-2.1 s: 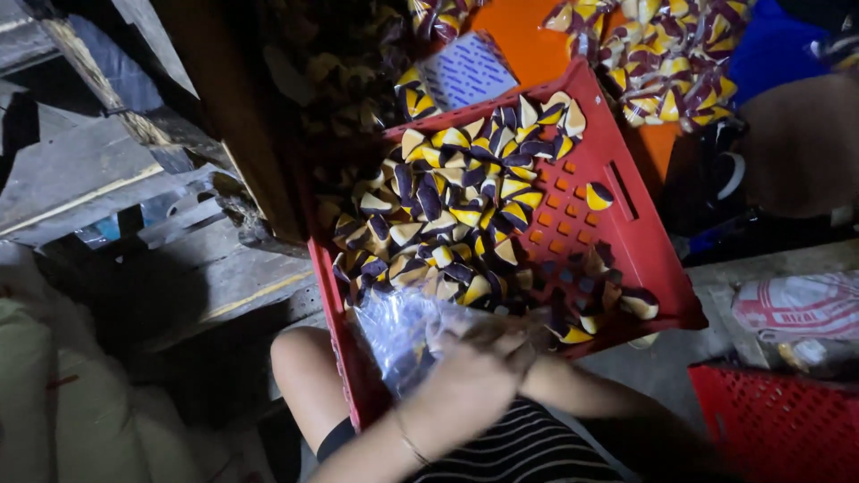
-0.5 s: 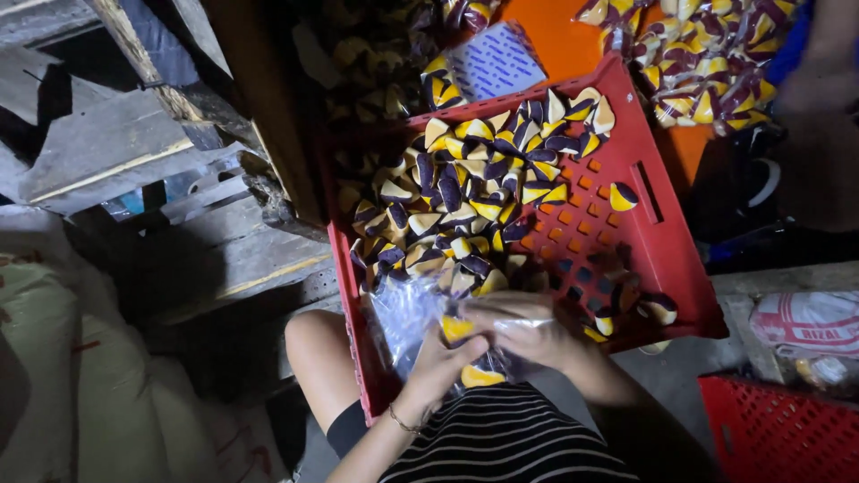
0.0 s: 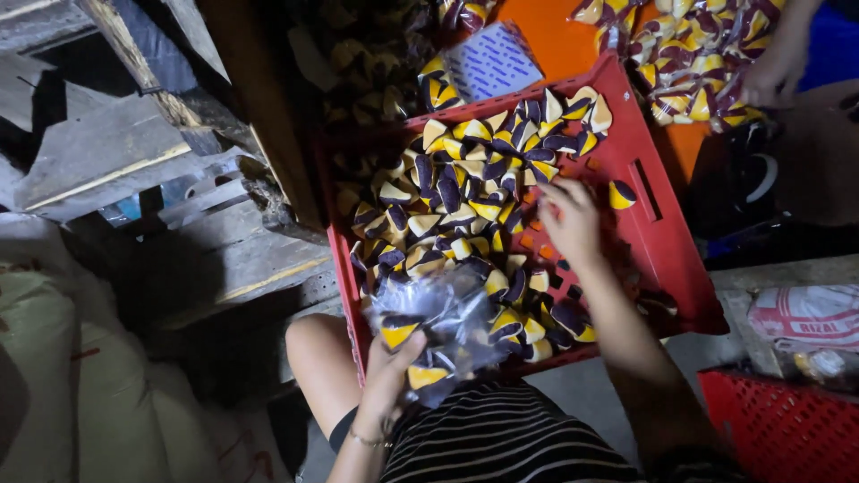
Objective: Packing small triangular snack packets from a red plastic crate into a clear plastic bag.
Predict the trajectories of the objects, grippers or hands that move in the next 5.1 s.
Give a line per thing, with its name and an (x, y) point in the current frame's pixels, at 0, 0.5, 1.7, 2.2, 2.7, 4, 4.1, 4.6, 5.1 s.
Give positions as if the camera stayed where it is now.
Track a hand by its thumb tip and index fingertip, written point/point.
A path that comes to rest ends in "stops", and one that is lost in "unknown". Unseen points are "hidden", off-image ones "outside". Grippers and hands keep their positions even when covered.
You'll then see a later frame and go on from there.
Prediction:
clear plastic bag: (436, 335) (429, 340) (457, 330) (437, 308) (741, 146) (702, 185) hidden hidden hidden
clear plastic bag: hidden hidden hidden hidden hidden (456, 367) (458, 362) (471, 352) (457, 350)
yellow and purple triangular snack: hidden (557, 194) (557, 194) (557, 194) (557, 194) (557, 194) (557, 194) (555, 223) (481, 313)
left hand: (423, 337)/(424, 318) (408, 337)/(413, 331) (457, 316)/(452, 296) (420, 310)/(409, 279) (433, 371)/(436, 371) (422, 350)/(440, 337) (417, 350)/(440, 339) (439, 346)/(460, 319) (482, 333)/(501, 322)
right hand: (541, 208)/(536, 184) (619, 213)/(599, 196) (483, 316)/(471, 290) (498, 301)/(506, 262) (767, 145)/(772, 136) (521, 235)/(522, 224) (528, 238)/(528, 226) (543, 227)/(547, 205) (496, 302)/(495, 287)

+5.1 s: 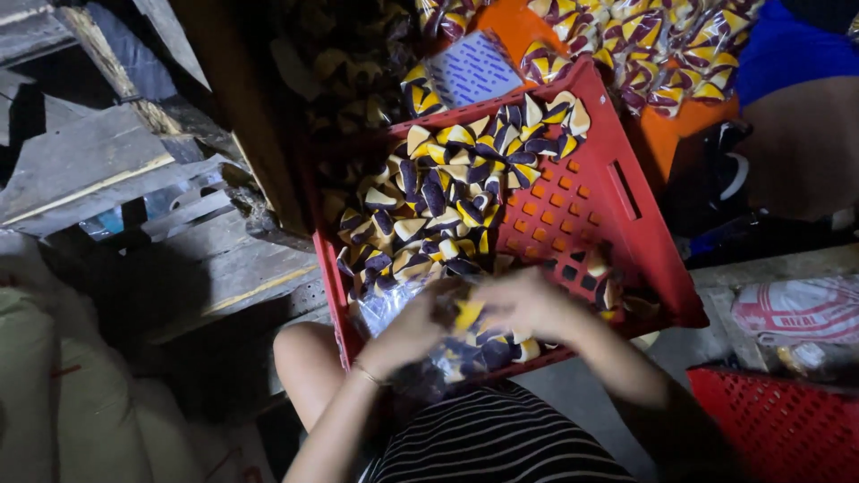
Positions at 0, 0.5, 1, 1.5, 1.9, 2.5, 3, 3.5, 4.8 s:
clear plastic bag: (443, 352) (464, 347) (419, 336) (416, 339) (404, 341) (448, 333) (407, 336) (414, 307) (421, 314)
yellow and purple triangular snack: (467, 315) (446, 372) (402, 368) (396, 380) (389, 381) (438, 376) (395, 383) (410, 355) (423, 355)
yellow and purple triangular snack: hidden hidden hidden hidden (504, 216) (504, 216) (528, 213) hidden hidden
left hand: (465, 332)/(483, 321) (441, 342)/(445, 337) (398, 323)/(397, 319) (387, 338)/(386, 342) (377, 339)/(379, 340) (438, 333)/(427, 317) (382, 338)/(387, 317) (395, 305)/(396, 298) (419, 303)/(415, 299)
right hand: (481, 304)/(480, 289) (460, 381)/(457, 364) (472, 231)/(463, 201) (507, 215)/(502, 201) (545, 222)/(552, 204) (450, 300)/(446, 290) (533, 223)/(523, 203) (529, 212)/(548, 192) (536, 235)/(528, 218)

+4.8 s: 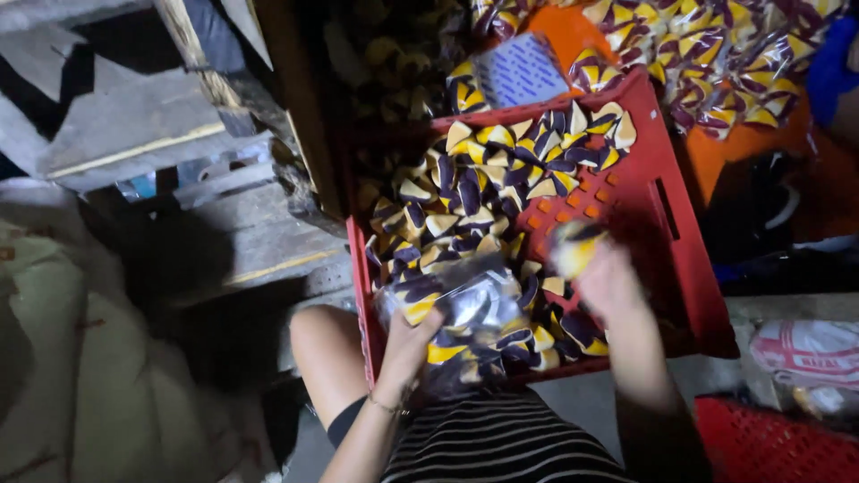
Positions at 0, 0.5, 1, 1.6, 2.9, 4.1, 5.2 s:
clear plastic bag: (456, 311) (470, 295) (736, 180) (722, 194) hidden hidden hidden
clear plastic bag: hidden hidden hidden (433, 343) (438, 342) (450, 337) (480, 312)
yellow and purple triangular snack: (444, 352) (459, 341) hidden hidden hidden hidden hidden
yellow and purple triangular snack: hidden hidden hidden hidden hidden (573, 195) (490, 305)
left hand: (449, 300)/(443, 295) (443, 307)/(444, 278) (462, 376)/(467, 367) (439, 344)/(432, 325) (404, 319)/(415, 312) (398, 338)/(420, 323) (507, 311)/(535, 282)
right hand: (572, 243)/(565, 226) (521, 312)/(543, 283) (776, 184)/(794, 170) (456, 340)/(449, 323) (578, 108)/(568, 117) (577, 211)/(577, 201) (487, 323)/(475, 296)

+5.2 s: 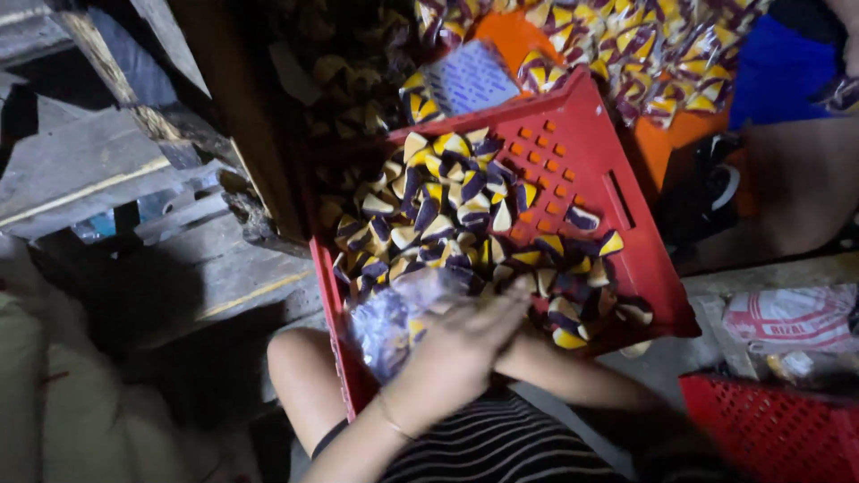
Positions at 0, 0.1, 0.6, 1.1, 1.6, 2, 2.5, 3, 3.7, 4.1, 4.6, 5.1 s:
clear plastic bag: (443, 322) (467, 308) (457, 342) (386, 350) (379, 344) (379, 353) (471, 346) (410, 331) (417, 339) (417, 341) (416, 344) (442, 330)
yellow and purple triangular snack: (455, 313) (446, 328) (426, 373) (358, 391) (354, 387) (361, 378) (456, 383) (385, 367) (389, 383) (392, 382) (393, 387) (428, 364)
yellow and purple triangular snack: hidden hidden hidden (548, 213) (506, 217) (503, 218) (434, 336) (349, 329) (357, 341) (360, 339) (360, 344) (396, 325)
left hand: (467, 319)/(492, 287) (447, 315)/(443, 280) (435, 342)/(434, 338) (352, 351)/(351, 342) (348, 349)/(342, 329) (353, 340)/(352, 340) (456, 351)/(450, 324) (372, 331)/(369, 313) (372, 342)/(364, 316) (377, 342)/(384, 325) (379, 344)/(388, 328) (418, 327)/(415, 309)
right hand: (453, 331)/(439, 305) (457, 337)/(446, 318) (474, 349)/(465, 329) (560, 205)/(548, 201) (546, 218)/(505, 208) (515, 226)/(500, 205) (443, 336)/(438, 318) (528, 269)/(505, 244) (548, 283)/(546, 276) (550, 295)/(547, 279) (558, 299)/(551, 270) (546, 299)/(555, 253)

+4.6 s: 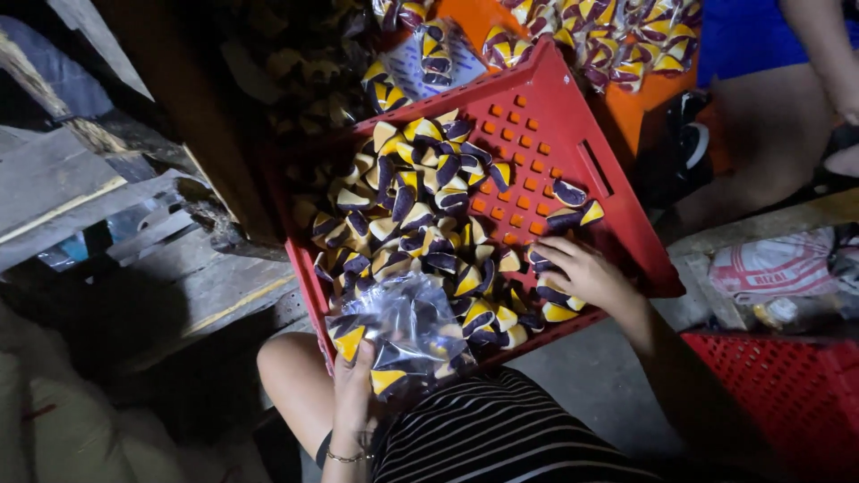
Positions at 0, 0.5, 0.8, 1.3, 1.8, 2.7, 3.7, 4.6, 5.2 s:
clear plastic bag: (400, 335) (423, 319) (441, 319) (439, 300) (653, 130) (677, 139) hidden hidden hidden
clear plastic bag: hidden hidden hidden hidden hidden (410, 365) (418, 360) (439, 340) (470, 349)
yellow and purple triangular snack: (387, 381) (420, 354) (462, 344) hidden hidden hidden hidden hidden hidden
yellow and purple triangular snack: (349, 342) (383, 319) (427, 308) hidden hidden hidden hidden hidden hidden
yellow and purple triangular snack: (501, 176) (501, 176) (501, 176) (501, 176) (501, 176) (501, 176) (501, 176) (496, 215) (434, 382)
left hand: (368, 340)/(376, 323) (405, 319)/(402, 300) (453, 304)/(440, 293) (411, 301)/(413, 265) (416, 375)/(425, 360) (396, 369)/(395, 353) (356, 375)/(382, 356) (394, 339)/(413, 312) (445, 327)/(447, 310)
right hand: (545, 276)/(535, 248) (531, 277)/(536, 230) (454, 316)/(451, 278) (459, 316)/(477, 256) (682, 114)/(675, 108) (419, 365)/(418, 352) (498, 198)/(502, 198) (507, 224)/(488, 204) (452, 361)/(447, 350)

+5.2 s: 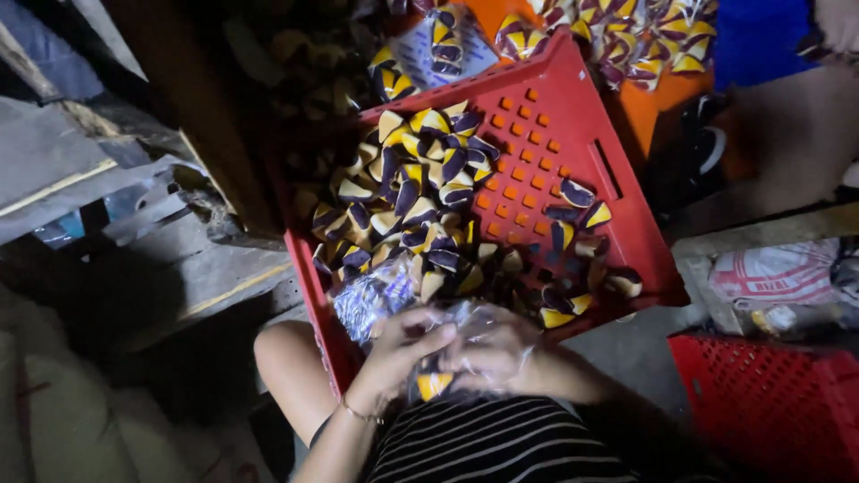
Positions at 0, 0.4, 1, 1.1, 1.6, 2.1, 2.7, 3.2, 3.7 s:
clear plastic bag: (470, 352) (454, 347) (420, 354) (405, 349) (405, 332) (451, 335) (397, 344) (393, 349) (399, 328)
yellow and purple triangular snack: (432, 384) (429, 382) (392, 401) (380, 399) (387, 379) (436, 381) (380, 385) (371, 395) (389, 369)
yellow and purple triangular snack: hidden hidden hidden hidden (511, 221) (415, 327) (349, 334) (338, 344) (356, 320)
left hand: (446, 328)/(448, 310) (440, 335)/(435, 323) (388, 350)/(378, 326) (376, 351)/(365, 326) (378, 335)/(357, 305) (442, 344)/(439, 299) (366, 345)/(350, 310) (356, 353)/(356, 321) (373, 311)/(367, 294)
right hand: (451, 363)/(446, 352) (464, 372)/(447, 347) (516, 220)/(508, 194) (553, 222)/(545, 186) (514, 223)/(528, 214) (432, 339)/(431, 315) (522, 237)/(521, 219) (514, 261)/(506, 245) (525, 219)/(540, 197)

